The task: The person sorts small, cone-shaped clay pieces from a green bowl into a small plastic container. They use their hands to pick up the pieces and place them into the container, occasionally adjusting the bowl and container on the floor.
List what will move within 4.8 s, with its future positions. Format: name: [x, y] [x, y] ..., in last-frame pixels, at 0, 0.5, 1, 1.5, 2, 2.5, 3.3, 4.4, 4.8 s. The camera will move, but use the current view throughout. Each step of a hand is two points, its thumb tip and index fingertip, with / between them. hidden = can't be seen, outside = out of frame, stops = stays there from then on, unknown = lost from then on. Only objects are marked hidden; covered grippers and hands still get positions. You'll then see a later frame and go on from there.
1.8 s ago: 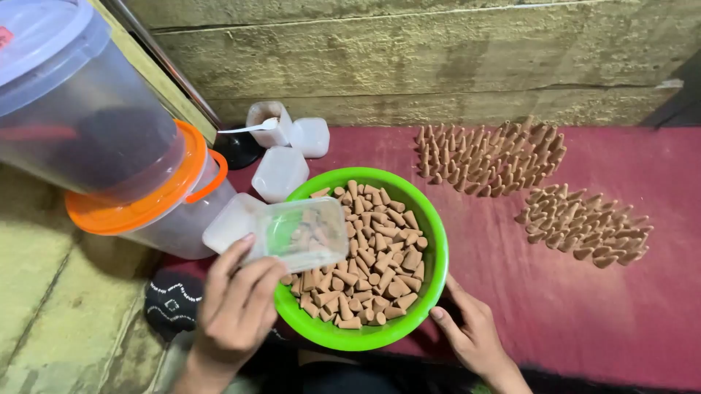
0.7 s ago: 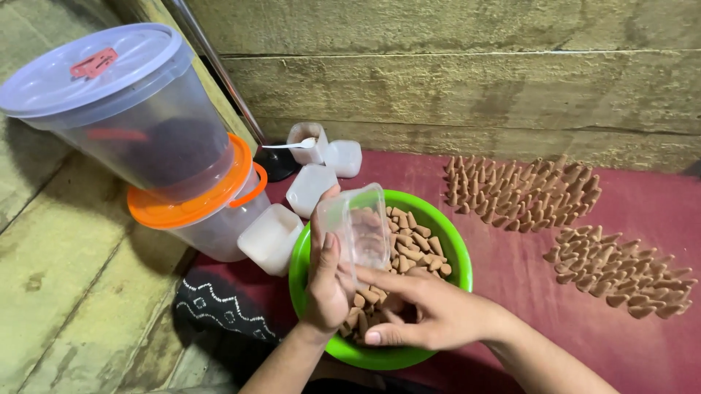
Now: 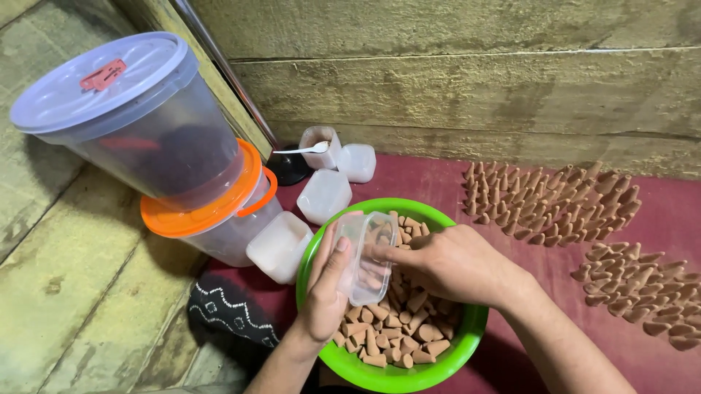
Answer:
clear rectangular plastic container: [366, 257] [371, 289] [353, 278] [364, 271] [368, 279] [357, 285] [352, 273] [353, 280] [359, 263]
left hand: [346, 239]/[362, 211] [360, 353]/[348, 243] [306, 295]/[369, 261] [338, 274]/[365, 242] [358, 355]/[368, 239] [339, 331]/[342, 243] [331, 297]/[344, 242] [320, 297]/[345, 232] [355, 308]/[328, 228]
right hand: [429, 260]/[368, 249] [400, 283]/[374, 263] [406, 282]/[359, 272] [417, 272]/[370, 269] [403, 270]/[374, 268] [395, 287]/[361, 277] [407, 266]/[402, 259] [415, 287]/[371, 257] [396, 313]/[359, 278]

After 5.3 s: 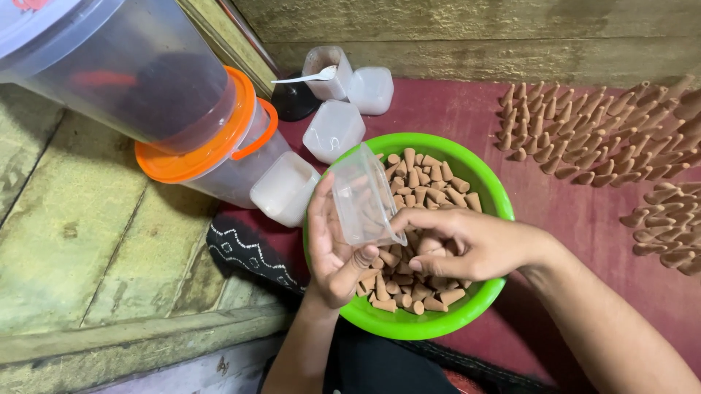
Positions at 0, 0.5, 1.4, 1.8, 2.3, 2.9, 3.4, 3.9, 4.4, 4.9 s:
clear rectangular plastic container: [366, 198] [363, 215] [382, 255] [387, 239] [361, 242] [380, 247] [373, 246] [364, 237] [348, 227] [363, 231]
left hand: [369, 245]/[324, 176] [326, 249]/[345, 172] [365, 234]/[384, 273] [345, 260]/[364, 200] [348, 281]/[365, 229] [353, 256]/[376, 249] [378, 283]/[351, 195] [360, 283]/[367, 217] [306, 237]/[349, 204] [320, 234]/[365, 191]
right hand: [418, 264]/[382, 246] [401, 253]/[360, 236] [410, 244]/[388, 242] [422, 233]/[392, 232] [400, 257]/[378, 246] [430, 206]/[434, 215] [411, 246]/[391, 243] [409, 240]/[386, 232] [433, 231]/[410, 232] [436, 281]/[370, 227]

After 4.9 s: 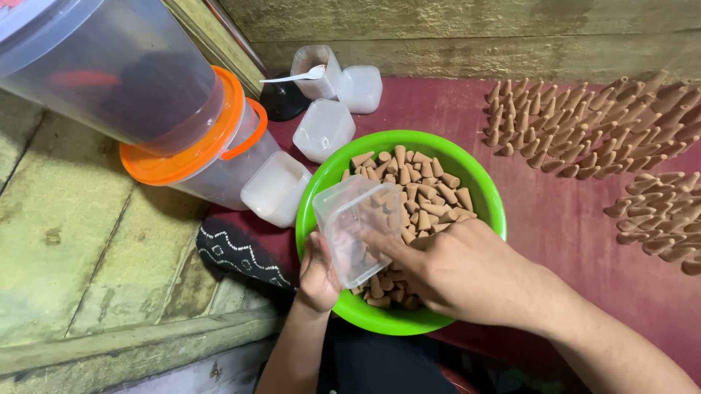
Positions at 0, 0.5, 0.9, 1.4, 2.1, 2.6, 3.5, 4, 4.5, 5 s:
clear rectangular plastic container: [357, 228] [364, 232] [376, 233] [375, 230] [356, 220] [363, 219] [380, 225] [375, 222] [360, 216] [368, 220]
left hand: [313, 232]/[358, 188] [315, 229]/[362, 227] [335, 223]/[379, 236] [334, 222]/[379, 251] [311, 228]/[363, 214] [315, 230]/[353, 185] [334, 243]/[365, 187] [332, 231]/[357, 180] [323, 223]/[370, 194] [324, 224]/[360, 186]
right hand: [430, 276]/[364, 224] [430, 260]/[349, 243] [437, 237]/[381, 208] [427, 257]/[358, 235] [411, 262]/[353, 228] [415, 250]/[384, 231] [407, 264]/[424, 266] [401, 261]/[415, 259] [411, 244]/[407, 245] [434, 229]/[397, 205]

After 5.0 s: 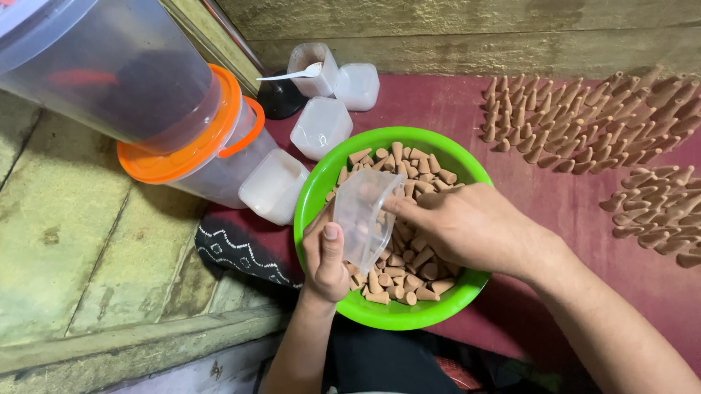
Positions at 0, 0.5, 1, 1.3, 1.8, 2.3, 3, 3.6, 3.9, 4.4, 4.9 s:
clear rectangular plastic container: [367, 217] [362, 227] [366, 225] [363, 225] [364, 219] [340, 224] [370, 198] [384, 196] [381, 197] [355, 209] [369, 219]
left hand: [324, 222]/[359, 183] [310, 244]/[353, 192] [313, 243]/[343, 185] [312, 242]/[343, 185] [318, 233]/[346, 178] [314, 249]/[315, 202] [372, 228]/[332, 177] [376, 219]/[353, 182] [376, 219]/[352, 184] [322, 228]/[314, 165] [330, 210]/[342, 173]
right hand: [434, 226]/[396, 202] [406, 261]/[374, 245] [415, 257]/[398, 245] [418, 255]/[396, 239] [422, 248]/[388, 235] [403, 268]/[353, 225] [411, 280]/[362, 228] [423, 247]/[386, 236] [433, 226]/[404, 226] [421, 229]/[421, 238] [448, 228]/[373, 218]

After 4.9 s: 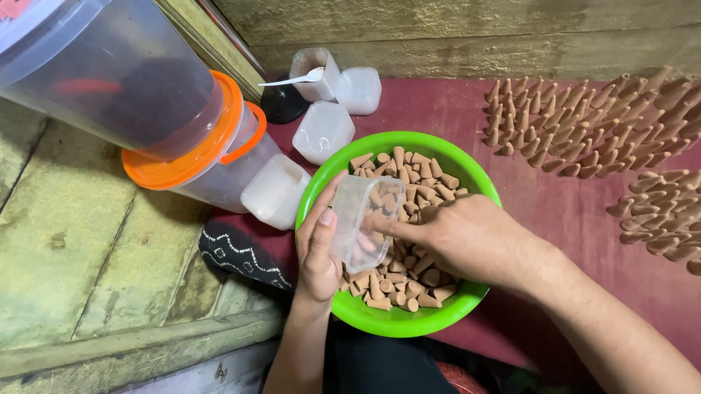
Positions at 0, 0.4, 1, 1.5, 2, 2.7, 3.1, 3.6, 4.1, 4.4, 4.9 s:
clear rectangular plastic container: [366, 222] [368, 235] [362, 236] [343, 215] [369, 246] [357, 239] [365, 261] [355, 236] [361, 237] [353, 228] [346, 232]
left hand: [325, 213]/[339, 175] [306, 221]/[360, 183] [367, 284]/[371, 222] [338, 253]/[347, 227] [365, 284]/[363, 252] [350, 289]/[360, 215] [375, 295]/[358, 218] [368, 238]/[341, 195] [380, 247]/[330, 199] [373, 242]/[335, 191] [359, 259]/[345, 199]
right hand: [446, 231]/[370, 221] [428, 216]/[392, 209] [411, 255]/[366, 258] [446, 229]/[439, 234] [424, 232]/[383, 212] [425, 276]/[400, 263] [419, 257]/[375, 228] [424, 291]/[379, 250] [411, 266]/[373, 226] [410, 301]/[366, 238] [413, 312]/[362, 258]

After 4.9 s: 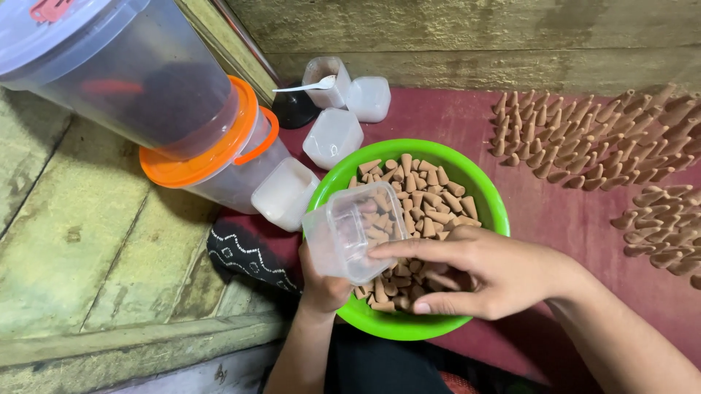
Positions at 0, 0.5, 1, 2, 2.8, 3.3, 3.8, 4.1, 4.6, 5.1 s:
clear rectangular plastic container: [353, 232] [360, 229] [385, 254] [368, 245] [352, 226] [370, 241] [357, 231] [357, 235] [363, 231] [355, 224]
left hand: [365, 259]/[352, 202] [343, 261]/[358, 216] [358, 270]/[384, 199] [332, 304]/[373, 230] [338, 261]/[354, 232] [350, 263]/[368, 238] [339, 252]/[355, 240] [334, 254]/[359, 240] [333, 251]/[365, 225] [335, 252]/[368, 221]
right hand: [416, 311]/[368, 258] [451, 245]/[376, 228] [444, 208]/[401, 215] [415, 252]/[380, 251] [449, 223]/[456, 231] [426, 235]/[385, 215] [409, 254]/[362, 236] [410, 268]/[357, 242] [419, 263]/[431, 258] [417, 251]/[375, 227]

